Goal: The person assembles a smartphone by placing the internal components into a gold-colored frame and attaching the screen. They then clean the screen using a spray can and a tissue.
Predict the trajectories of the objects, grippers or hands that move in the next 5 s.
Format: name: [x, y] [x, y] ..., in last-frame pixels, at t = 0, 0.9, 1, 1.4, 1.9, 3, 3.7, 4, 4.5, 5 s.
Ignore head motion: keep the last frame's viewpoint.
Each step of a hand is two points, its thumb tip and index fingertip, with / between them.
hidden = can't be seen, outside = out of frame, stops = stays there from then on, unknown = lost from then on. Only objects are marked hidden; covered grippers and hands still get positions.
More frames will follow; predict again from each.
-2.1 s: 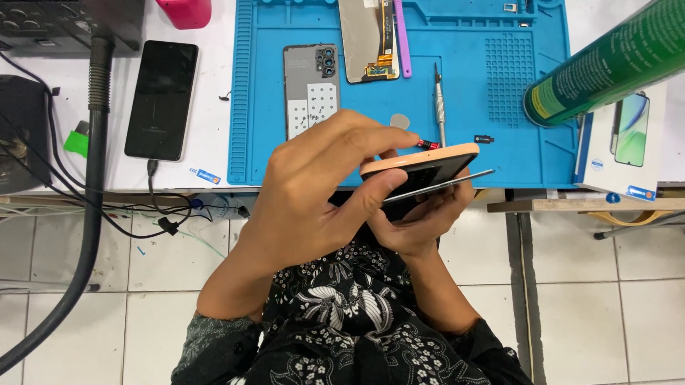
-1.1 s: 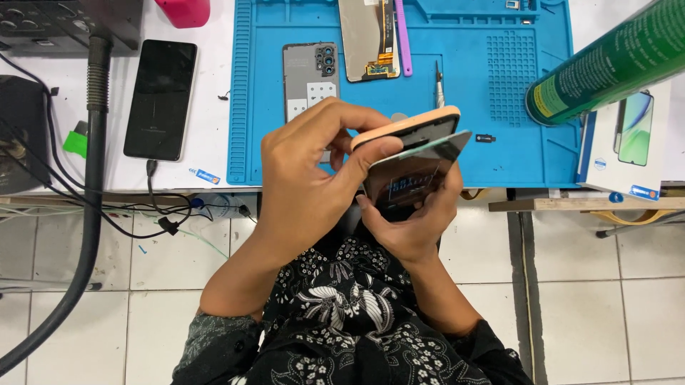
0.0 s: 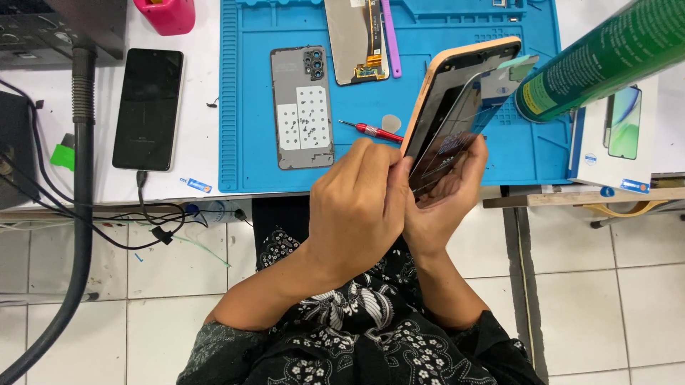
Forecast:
gold-framed smartphone with new screen: [455, 112] [443, 116] [444, 115] [461, 105] [463, 106] [355, 124] [360, 138] [357, 141] [346, 133] [338, 124]
left hand: [402, 157]/[393, 173] [399, 129]/[392, 150] [408, 132]/[398, 142] [410, 192]/[408, 183] [406, 182]/[399, 189] [332, 126]/[337, 98] [325, 131]/[341, 119] [326, 133]/[342, 111] [298, 134]/[312, 106] [298, 127]/[307, 94]
right hand: [406, 162]/[463, 126] [407, 155]/[423, 146] [397, 173]/[437, 133] [440, 149]/[427, 106] [424, 149]/[455, 110] [343, 178]/[408, 111] [388, 144]/[417, 172] [390, 144]/[413, 175] [426, 172]/[417, 194] [397, 188]/[402, 208]

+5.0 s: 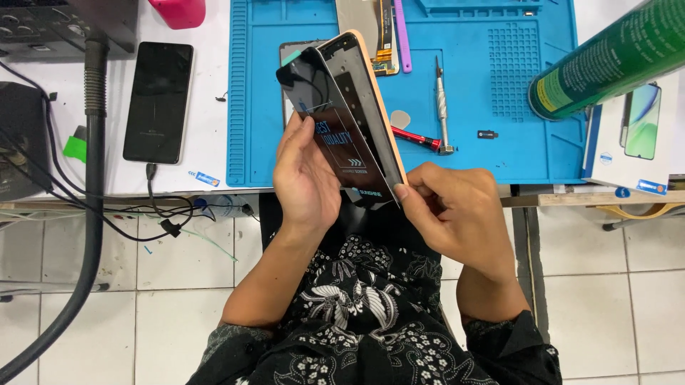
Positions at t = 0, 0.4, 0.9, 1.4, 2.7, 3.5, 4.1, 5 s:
gold-framed smartphone with new screen: [345, 120] [355, 108] [367, 107] [362, 125] [408, 157] [407, 163] [390, 173] [393, 175]
left hand: [304, 122]/[314, 89] [327, 101]/[335, 78] [359, 101]/[312, 28] [356, 96]/[350, 63] [365, 146]/[370, 113] [373, 150]/[372, 121] [383, 152]/[367, 120] [366, 161]/[366, 121]
right hand: [404, 184]/[408, 205] [416, 150]/[376, 122] [390, 165]/[384, 120] [388, 186]/[376, 137] [443, 217]/[378, 155] [440, 221]/[377, 164] [428, 229]/[366, 180] [437, 225]/[368, 186]

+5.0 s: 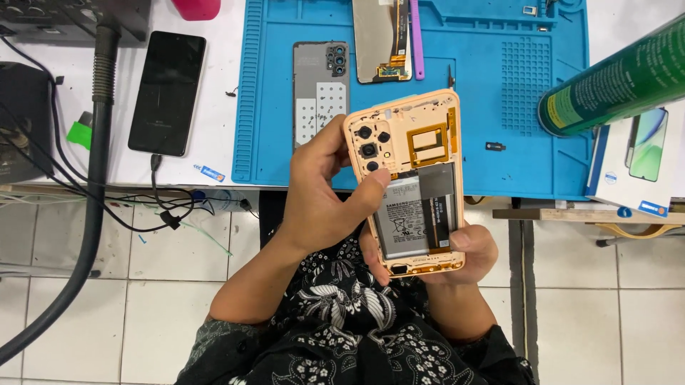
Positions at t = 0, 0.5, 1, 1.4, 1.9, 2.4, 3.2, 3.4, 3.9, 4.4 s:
gold-framed smartphone with new screen: [409, 185] [408, 199] [381, 178] [375, 162] [417, 109] [436, 118] [433, 122] [426, 125] [508, 119] [483, 128]
old display panel with flex cable: [382, 38] [382, 38] [382, 38] [382, 38] [382, 38] [382, 38] [382, 38] [382, 38] [382, 38] outside
left hand: [383, 170]/[385, 129] [362, 142]/[402, 80] [378, 137]/[368, 114] [374, 116]/[359, 96] [228, 73]/[258, 68] [262, 94]/[285, 98] [338, 130]/[335, 140] [338, 128]/[337, 138] [324, 106]/[332, 104] [409, 56]/[385, 37]
right hand: [451, 239]/[382, 194] [448, 224]/[383, 214] [400, 175]/[338, 191] [414, 144]/[352, 170] [454, 97]/[371, 98] [472, 116]/[397, 103] [471, 117]/[391, 106] [463, 113]/[378, 116] [545, 120]/[465, 96] [526, 125]/[435, 109]

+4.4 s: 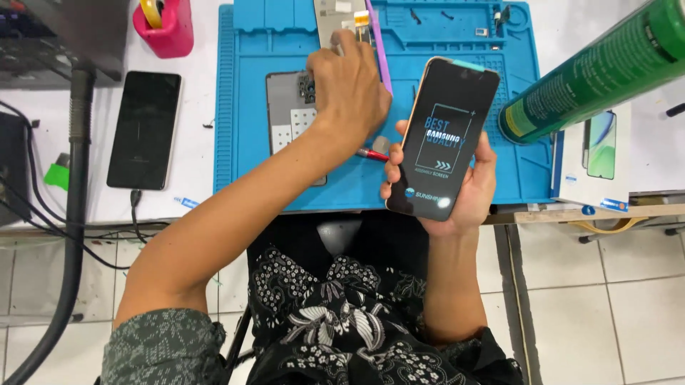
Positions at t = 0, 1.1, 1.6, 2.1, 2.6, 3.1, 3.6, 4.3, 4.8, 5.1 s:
gold-framed smartphone with new screen: [443, 139] [436, 148] [435, 151] [432, 151] [435, 150] [433, 156] [428, 164] [416, 169] [399, 198] [389, 217]
old display panel with flex cable: [345, 27] [245, 14] [232, 45] stops
SIM card tray: hidden [368, 45] [368, 45] [368, 45] [376, 48] [367, 61] [323, 119] [331, 128] [300, 166] hidden
left hand: [375, 78]/[350, 62] [264, 43]/outside [358, 33]/[356, 47] [358, 34]/[362, 37] [364, 41]/[358, 45] [357, 49]/[373, 44] [374, 112]/[365, 118] [374, 121]/[369, 120] [343, 174]/[391, 102] [359, 188]/[408, 132]
right hand: [480, 134]/[398, 125] [486, 139]/[391, 135] [490, 142]/[388, 138] [482, 141]/[385, 140] [481, 142]/[386, 140] [462, 147]/[387, 151] [460, 149]/[384, 163] [446, 162]/[376, 154] [439, 176]/[367, 224] [433, 189]/[362, 248]

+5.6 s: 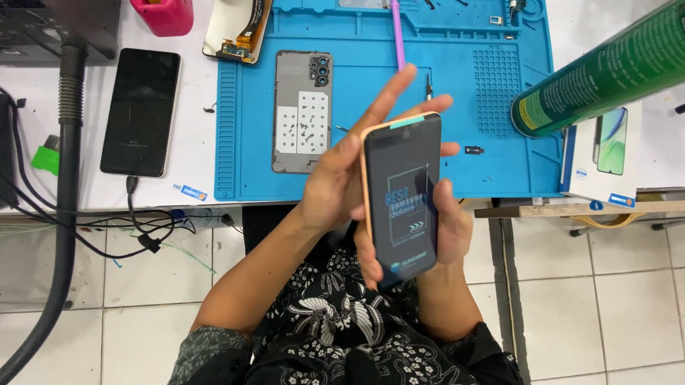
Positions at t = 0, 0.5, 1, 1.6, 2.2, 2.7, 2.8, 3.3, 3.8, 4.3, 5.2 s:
gold-framed smartphone with new screen: [402, 199] [391, 189] [398, 158] [420, 186] [399, 170] [387, 174] [386, 173] [381, 174] [396, 179] [399, 177] [387, 171]
white tissue: hidden hidden hidden hidden hidden hidden hidden [615, 255] [678, 254] [507, 154] [506, 162]
wood-fronted desk drawer: [581, 206] [581, 206] [581, 206] outside [662, 281] stops
left hand: [352, 137]/[411, 71] [383, 160]/[390, 145] [393, 128]/[397, 113] [428, 165]/[424, 139] [415, 153]/[407, 128] [406, 153]/[393, 133] [401, 152]/[393, 135] [394, 153]/[388, 130] [406, 164]/[395, 126] [402, 151]/[401, 123] [392, 151]/[386, 121]
right hand: [448, 183]/[354, 215] [454, 200]/[360, 199] [513, 217]/[486, 208] [578, 221]/[583, 258] [656, 294]/[638, 301] [593, 266]/[603, 282] [596, 268]/[596, 282] [625, 259]/[622, 258] outside [536, 155]/[537, 154] [516, 166]/[525, 133]

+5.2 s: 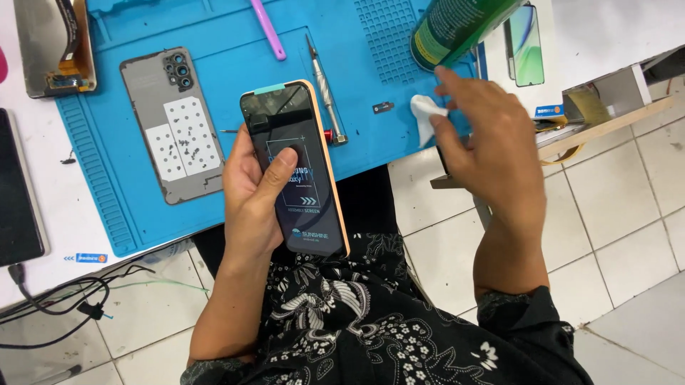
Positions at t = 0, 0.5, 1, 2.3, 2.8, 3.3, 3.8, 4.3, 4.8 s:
gold-framed smartphone with new screen: [295, 169] [299, 174] [299, 165] [303, 171] [298, 169] [298, 167] [288, 155] [287, 158] [275, 165]
green spray can: [458, 28] [530, 74] [623, 133] [498, 211] [448, 131] [392, 39] stops
white tissue: [427, 115] [430, 120] [430, 120] [430, 120] [430, 120] [430, 120] [415, 141] [323, 221] [306, 215]
left hand: [289, 148]/[278, 110] [294, 152]/[281, 112] [296, 147]/[282, 108] [299, 151]/[285, 111] [288, 144]/[284, 115] [290, 148]/[282, 105] [281, 133]/[286, 95] [273, 130]/[280, 89] [258, 135]/[256, 105]

